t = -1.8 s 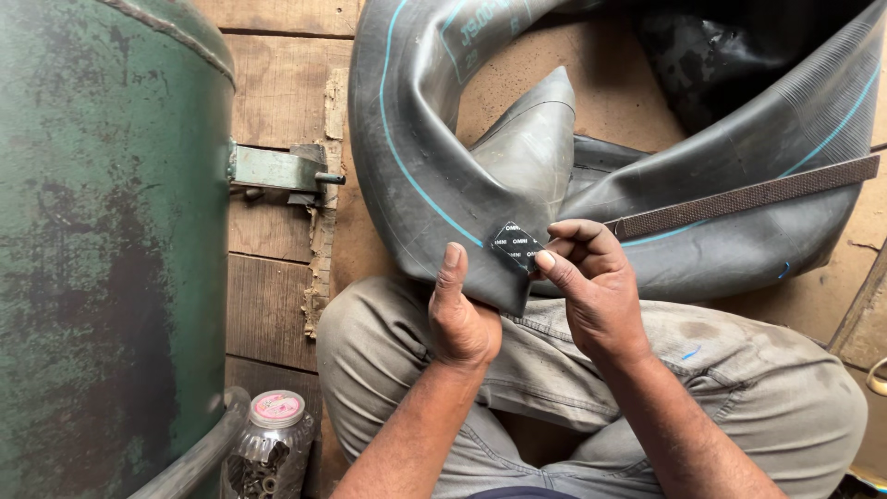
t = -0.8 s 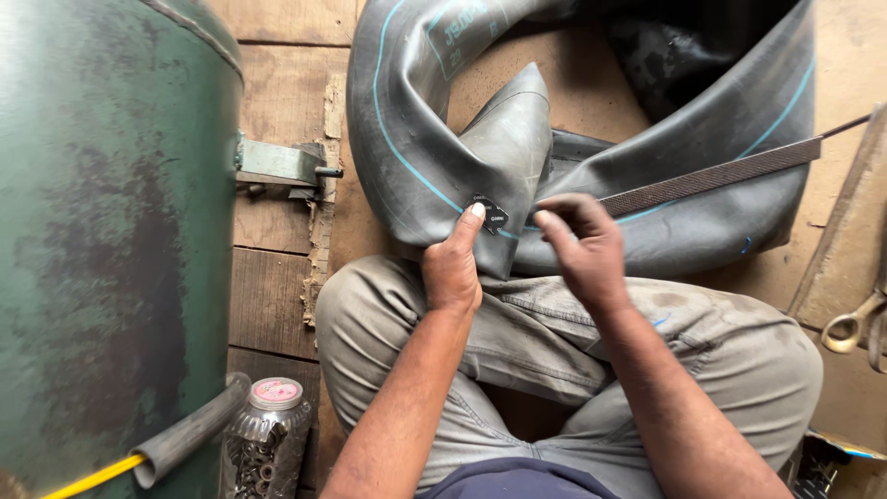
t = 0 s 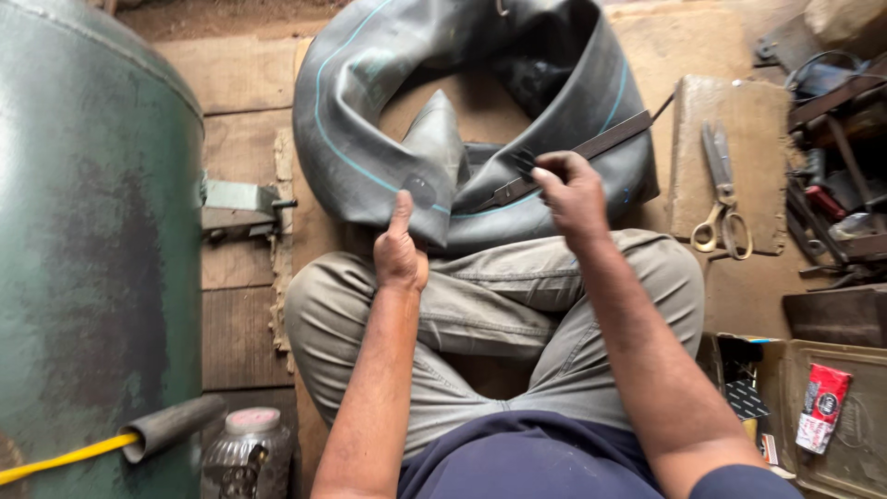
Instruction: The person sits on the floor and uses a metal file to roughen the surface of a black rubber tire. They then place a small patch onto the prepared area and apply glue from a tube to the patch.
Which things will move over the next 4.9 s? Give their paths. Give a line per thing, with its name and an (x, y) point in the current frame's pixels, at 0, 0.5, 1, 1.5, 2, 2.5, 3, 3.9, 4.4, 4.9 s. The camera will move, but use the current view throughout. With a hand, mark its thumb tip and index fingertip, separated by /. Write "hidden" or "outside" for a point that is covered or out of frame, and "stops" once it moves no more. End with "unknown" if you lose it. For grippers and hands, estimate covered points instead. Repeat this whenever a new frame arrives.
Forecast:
small black repair patch: (524, 164) (694, 184) (681, 198) stops
long flat metal file: (589, 148) (589, 148) (589, 148) (561, 174) (578, 161) (494, 231) (425, 196) (430, 230) (428, 215) (453, 145)
black rubber inner tube: (443, 139) (445, 159) (435, 163) (421, 159) (419, 156) (417, 153) (418, 151) (416, 166) stops
left hand: (400, 199)/(412, 195) (386, 225)/(400, 210) (379, 232)/(395, 221) (368, 221)/(386, 208) (363, 216)/(386, 201) (365, 216)/(382, 200) (361, 211)/(382, 201) (359, 209)/(385, 198) (329, 198)/(355, 185) (365, 204)/(377, 194)
right hand: (536, 172)/(538, 165) (697, 182)/(704, 175) (574, 176)/(573, 183) (493, 176)/(505, 198) (531, 152)/(524, 151) (502, 252)/(501, 263) (469, 238)/(470, 267) (500, 185)/(545, 138) (465, 276)/(482, 260) (470, 219)/(472, 208)

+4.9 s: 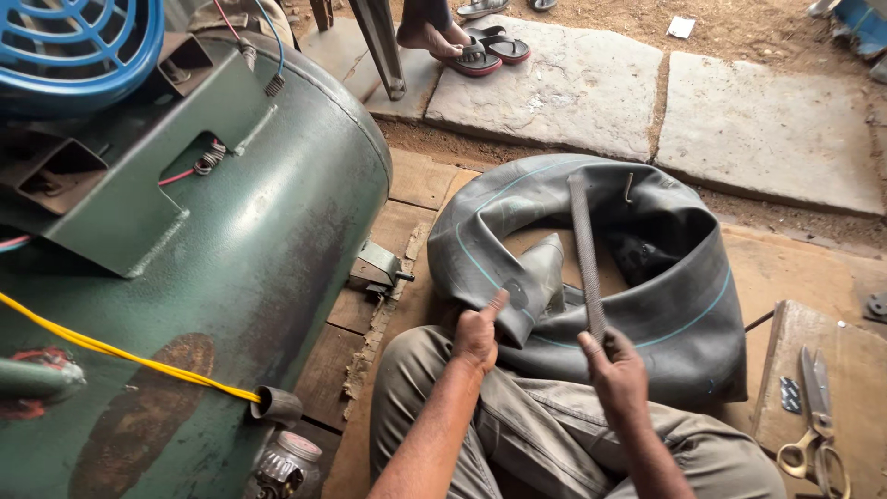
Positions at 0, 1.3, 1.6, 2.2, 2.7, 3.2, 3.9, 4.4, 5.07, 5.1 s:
long flat metal file: (589, 270) (522, 267) (523, 320) (519, 308) (548, 348) (556, 340) (533, 320) (557, 340) (547, 328) (536, 309)
left hand: (503, 288)/(508, 286) (504, 325)/(504, 313) (507, 328)/(509, 326) (509, 325)/(510, 322) (507, 327)/(507, 324) (515, 323)/(516, 318) stops
right hand: (581, 335)/(581, 329) (557, 341)/(562, 317) (565, 402)/(568, 368) (562, 389)/(564, 356) (586, 415)/(587, 384) (596, 411)/(596, 382) (571, 398)/(574, 364) (598, 402)/(596, 370) (582, 392)/(584, 361) (573, 387)/(576, 355)

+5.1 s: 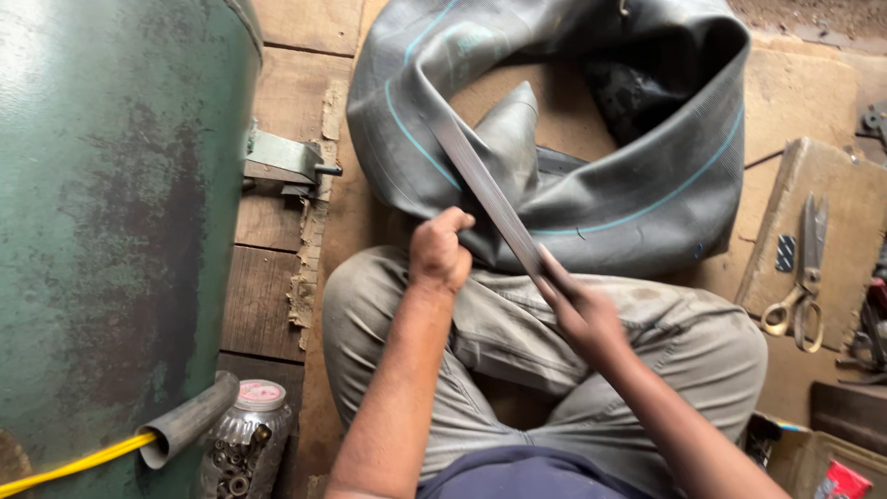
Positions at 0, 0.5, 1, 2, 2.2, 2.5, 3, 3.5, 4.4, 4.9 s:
long flat metal file: (495, 204) (511, 232) (518, 204) (463, 76) (526, 208) (460, 114) (490, 178) (508, 215) (503, 195) (501, 184)
black rubber inner tube: (517, 129) (513, 130) (516, 127) (524, 124) (518, 128) (516, 129) (517, 130) (519, 133) (520, 135) (528, 155)
left hand: (466, 215)/(463, 212) (458, 213)/(455, 208) (462, 215)/(461, 203) (461, 216)/(460, 200) (463, 216)/(459, 206) (466, 209)/(466, 202) (479, 220)/(477, 225) (478, 217)/(476, 220) (463, 217)/(474, 169) (439, 178)/(473, 161)
right hand: (542, 286)/(544, 249) (556, 288)/(555, 251) (567, 276)/(567, 242) (508, 183)/(513, 151) (567, 286)/(568, 252) (497, 205)/(505, 171) (525, 264)/(533, 232) (534, 282)/(538, 250) outside (517, 232)/(505, 242)

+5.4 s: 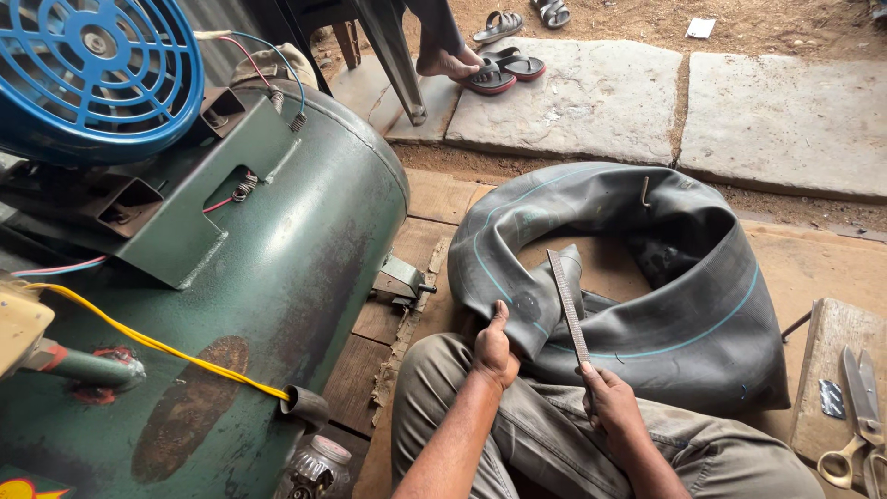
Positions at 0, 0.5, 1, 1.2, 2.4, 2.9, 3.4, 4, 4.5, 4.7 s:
long flat metal file: (570, 312) (636, 266) (736, 160) (609, 270) (564, 320) (560, 323) (578, 367) (573, 331) (563, 279) (567, 367)
left hand: (501, 292)/(524, 293) (504, 296)/(512, 310) (500, 294)/(523, 291) (499, 294)/(520, 290) (497, 298)/(522, 296) (524, 323)/(535, 329) (533, 355)/(533, 354) (538, 355)/(538, 355) stops
right hand: (582, 362)/(571, 372) (638, 306)/(624, 322) (730, 238)/(709, 249) (621, 334)/(607, 338) (584, 375)/(577, 384) (580, 388)/(579, 398) (614, 451)/(619, 418) (596, 408)/(604, 382) (581, 351)/(592, 329) (585, 439)/(594, 409)

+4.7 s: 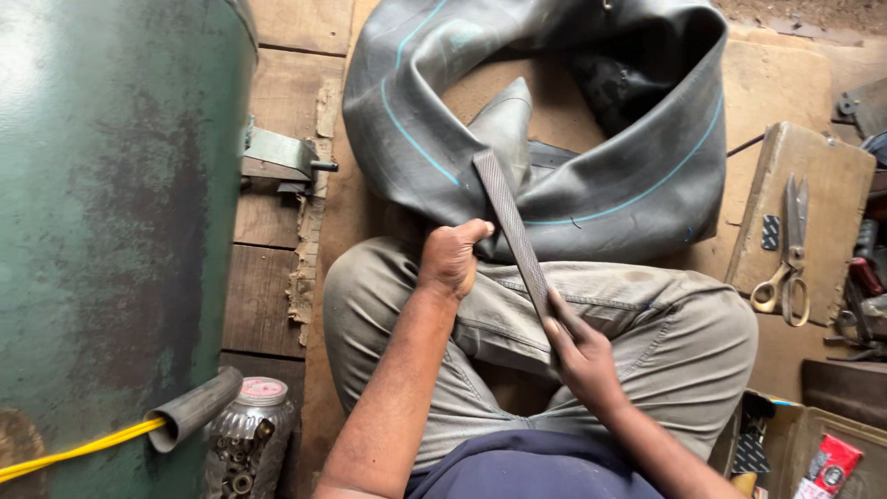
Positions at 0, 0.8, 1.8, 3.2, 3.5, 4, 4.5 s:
long flat metal file: (517, 238) (476, 87) (507, 214) (469, 93) (519, 256) (517, 231) (507, 140)
right hand: (544, 313)/(549, 278) (504, 187)/(512, 155) (535, 305)/(542, 268) (509, 203)/(516, 169) (556, 325)/(560, 290) (563, 304)/(564, 268) (548, 244)/(553, 215)

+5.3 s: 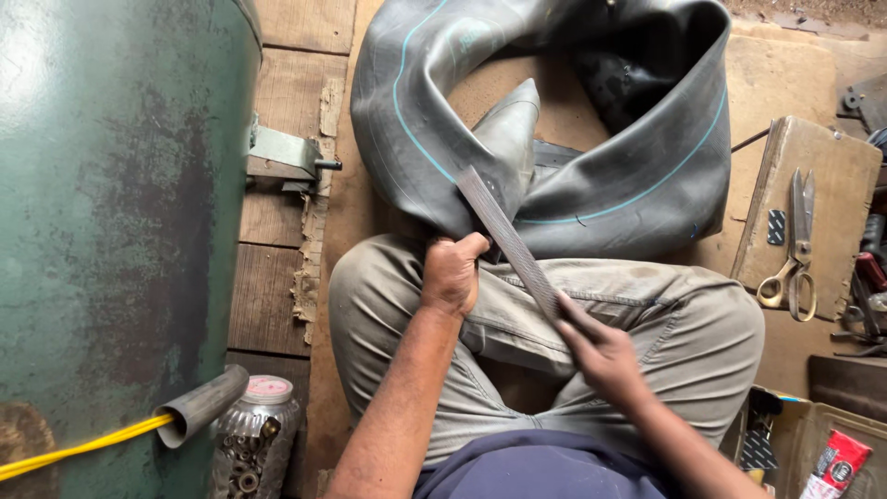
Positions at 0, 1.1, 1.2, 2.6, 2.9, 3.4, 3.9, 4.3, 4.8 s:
long flat metal file: (514, 249) (521, 232) (525, 254) (444, 131) (511, 222) (486, 117) (523, 156) (520, 159) (485, 186)
left hand: (485, 239)/(488, 222) (478, 227)/(474, 201) (478, 230)/(474, 203) (469, 211)/(471, 193) (471, 213)/(469, 191) (465, 213)/(467, 191) (463, 225)/(462, 205) (444, 211)/(443, 194) (469, 231)/(462, 203)
right hand: (558, 322)/(557, 285) (569, 308)/(567, 277) (563, 319)/(563, 283) (487, 214)/(492, 181) (552, 291)/(552, 257) (517, 190)/(517, 167) (560, 228)/(546, 227) (562, 238)/(547, 234) (540, 260)/(540, 226)

